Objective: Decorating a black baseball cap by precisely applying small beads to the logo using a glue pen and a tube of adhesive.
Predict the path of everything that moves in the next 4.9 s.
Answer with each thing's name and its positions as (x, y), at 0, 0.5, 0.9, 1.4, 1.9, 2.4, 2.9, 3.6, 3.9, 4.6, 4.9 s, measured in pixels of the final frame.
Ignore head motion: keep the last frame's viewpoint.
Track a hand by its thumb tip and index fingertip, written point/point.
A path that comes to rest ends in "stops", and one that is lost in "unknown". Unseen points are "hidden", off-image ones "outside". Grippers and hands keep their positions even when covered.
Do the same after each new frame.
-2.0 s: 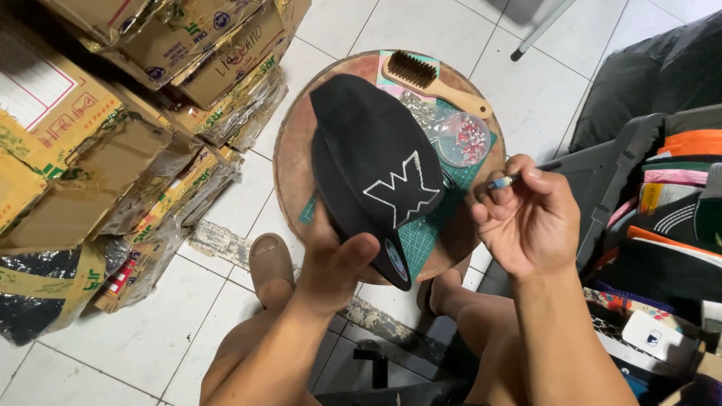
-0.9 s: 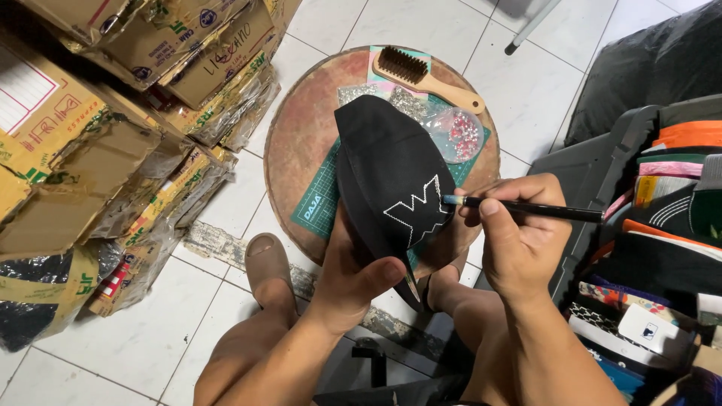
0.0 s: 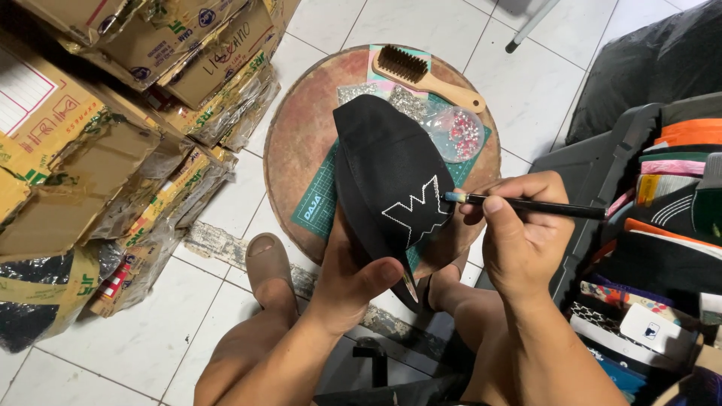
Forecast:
black pen with blue tip: (525, 205) (522, 218) (521, 219) (520, 218) (538, 223) (550, 208) (534, 225) (544, 209) (533, 221) (521, 228) (533, 223)
left hand: (405, 263)/(370, 167) (396, 265)/(378, 183) (399, 266)/(378, 184) (402, 267)/(379, 185) (390, 269)/(381, 201) (385, 265)/(384, 208) (387, 265)/(386, 206) (392, 269)/(383, 199) (395, 267)/(385, 194) stops
right hand: (491, 195)/(499, 195) (487, 202)/(492, 206) (484, 204)/(492, 206) (485, 203)/(491, 205) (501, 212)/(512, 211) (524, 200)/(533, 199) (497, 209)/(504, 214) (514, 198)/(521, 201) (497, 207)/(504, 210) (484, 210)/(490, 213) (494, 210)/(504, 211)

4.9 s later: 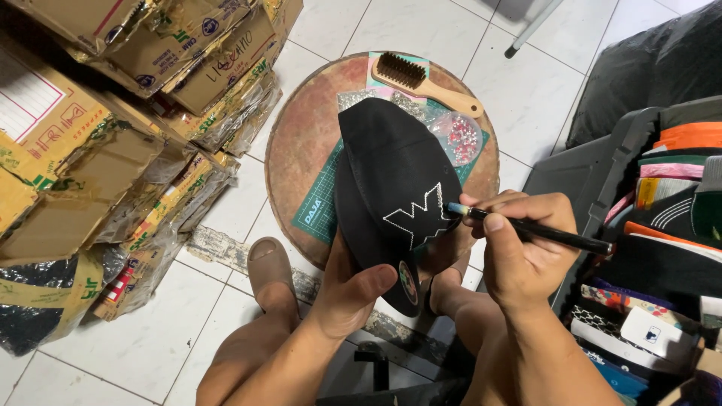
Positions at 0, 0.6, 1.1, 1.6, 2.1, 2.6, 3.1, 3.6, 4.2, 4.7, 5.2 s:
right hand: (491, 214)/(501, 215) (480, 217)/(488, 218) (491, 214)/(500, 215) (489, 209)/(497, 213) (484, 210)/(490, 213) stops

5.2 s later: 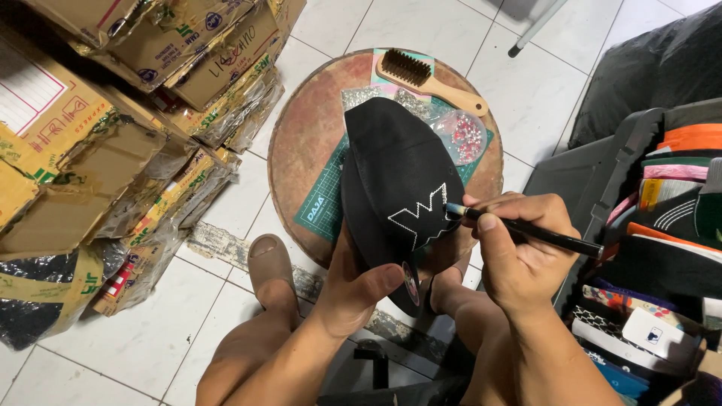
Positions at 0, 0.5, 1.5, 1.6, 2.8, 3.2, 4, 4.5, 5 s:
black pen with blue tip: (523, 229) (533, 227) (522, 229) (521, 230) (521, 227) (520, 227) (542, 234) (535, 220) (514, 247)
left hand: (402, 270)/(385, 191) (401, 270)/(381, 190) (397, 268)/(386, 193) (398, 268)/(386, 193) (402, 268)/(387, 188) (403, 268)/(387, 186) (393, 271)/(389, 208) (400, 279)/(403, 221) (389, 278)/(392, 211)
right hand: (488, 210)/(494, 215) (496, 211)/(506, 214) (486, 211)/(491, 216) (485, 212)/(492, 216) (484, 209)/(489, 214) (482, 208)/(490, 215) (522, 227)/(500, 194) (505, 206)/(495, 185) (484, 232)/(494, 226)

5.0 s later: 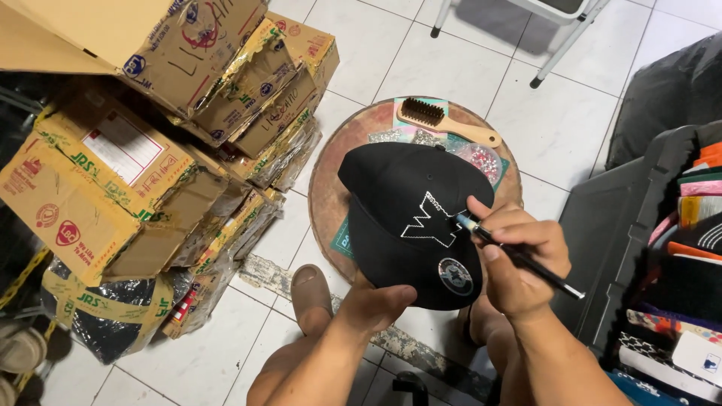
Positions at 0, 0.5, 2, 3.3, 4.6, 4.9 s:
black pen with blue tip: (520, 257) (489, 267) (495, 263) (501, 259) (504, 257) (508, 256)
left hand: (414, 292)/(415, 233) (420, 295)/(422, 235) (425, 299)/(427, 245) (427, 298)/(427, 238) (430, 299)/(430, 248) (430, 299)/(432, 253)
right hand: (492, 245)/(501, 239) (467, 252)/(474, 252) (474, 246)/(481, 248) (480, 243)/(488, 244) stops

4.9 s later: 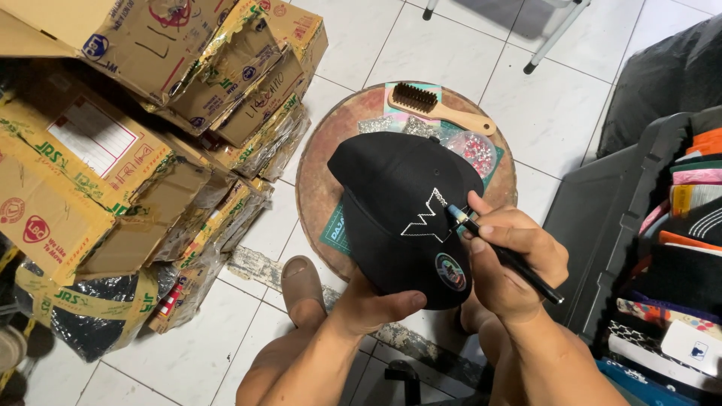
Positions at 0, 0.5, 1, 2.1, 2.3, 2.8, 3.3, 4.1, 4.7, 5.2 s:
black baseball cap: (407, 214) (408, 215) (407, 216) (408, 216) (408, 215) (408, 216) (407, 215) (397, 207) (376, 186) (381, 191)
black pen with blue tip: (504, 253) (499, 251) (500, 249) (502, 249) (511, 248) (508, 249) (505, 250) (556, 245) (565, 218) (534, 211)
left hand: (423, 297)/(425, 249) (424, 297)/(427, 246) (425, 296)/(428, 243) (426, 295)/(427, 245) (427, 296)/(427, 245) (426, 295)/(428, 246) (425, 295)/(427, 247) (402, 281)/(394, 214) (366, 251)/(373, 199) (356, 241)/(361, 180)
right hand: (477, 237)/(485, 237) (473, 233)/(481, 235) (473, 235)/(483, 233) (474, 233)/(482, 233) (482, 232)/(491, 232) (479, 231)/(487, 233) (477, 233)/(487, 233) (529, 231)/(543, 227) (552, 211)/(554, 192) (512, 202)/(512, 188)

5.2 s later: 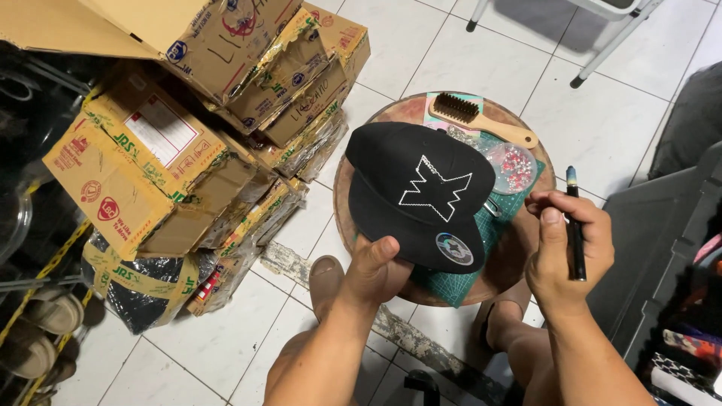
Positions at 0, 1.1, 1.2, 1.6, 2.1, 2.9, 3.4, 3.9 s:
black baseball cap: (420, 194) (340, 174) (337, 172) (340, 182) (338, 181) (328, 180) (325, 176) (313, 178)
black pen with blue tip: (575, 223) (562, 206) (545, 204) (508, 211) (511, 202) (493, 212) (493, 209) (491, 215)
left hand: (393, 239)/(400, 182) (276, 215)/(307, 161) (276, 211)/(304, 160) (287, 213)/(318, 167) (329, 220)/(327, 167) (318, 220)/(314, 167) (312, 222)/(317, 163) (286, 212)/(298, 168)
right hand: (553, 213)/(554, 199) (547, 198)/(539, 207) (533, 202)/(533, 221) (496, 216)/(508, 239) (494, 209)/(513, 233) (482, 226)/(506, 236) (486, 217)/(510, 232) (488, 226)/(506, 223)

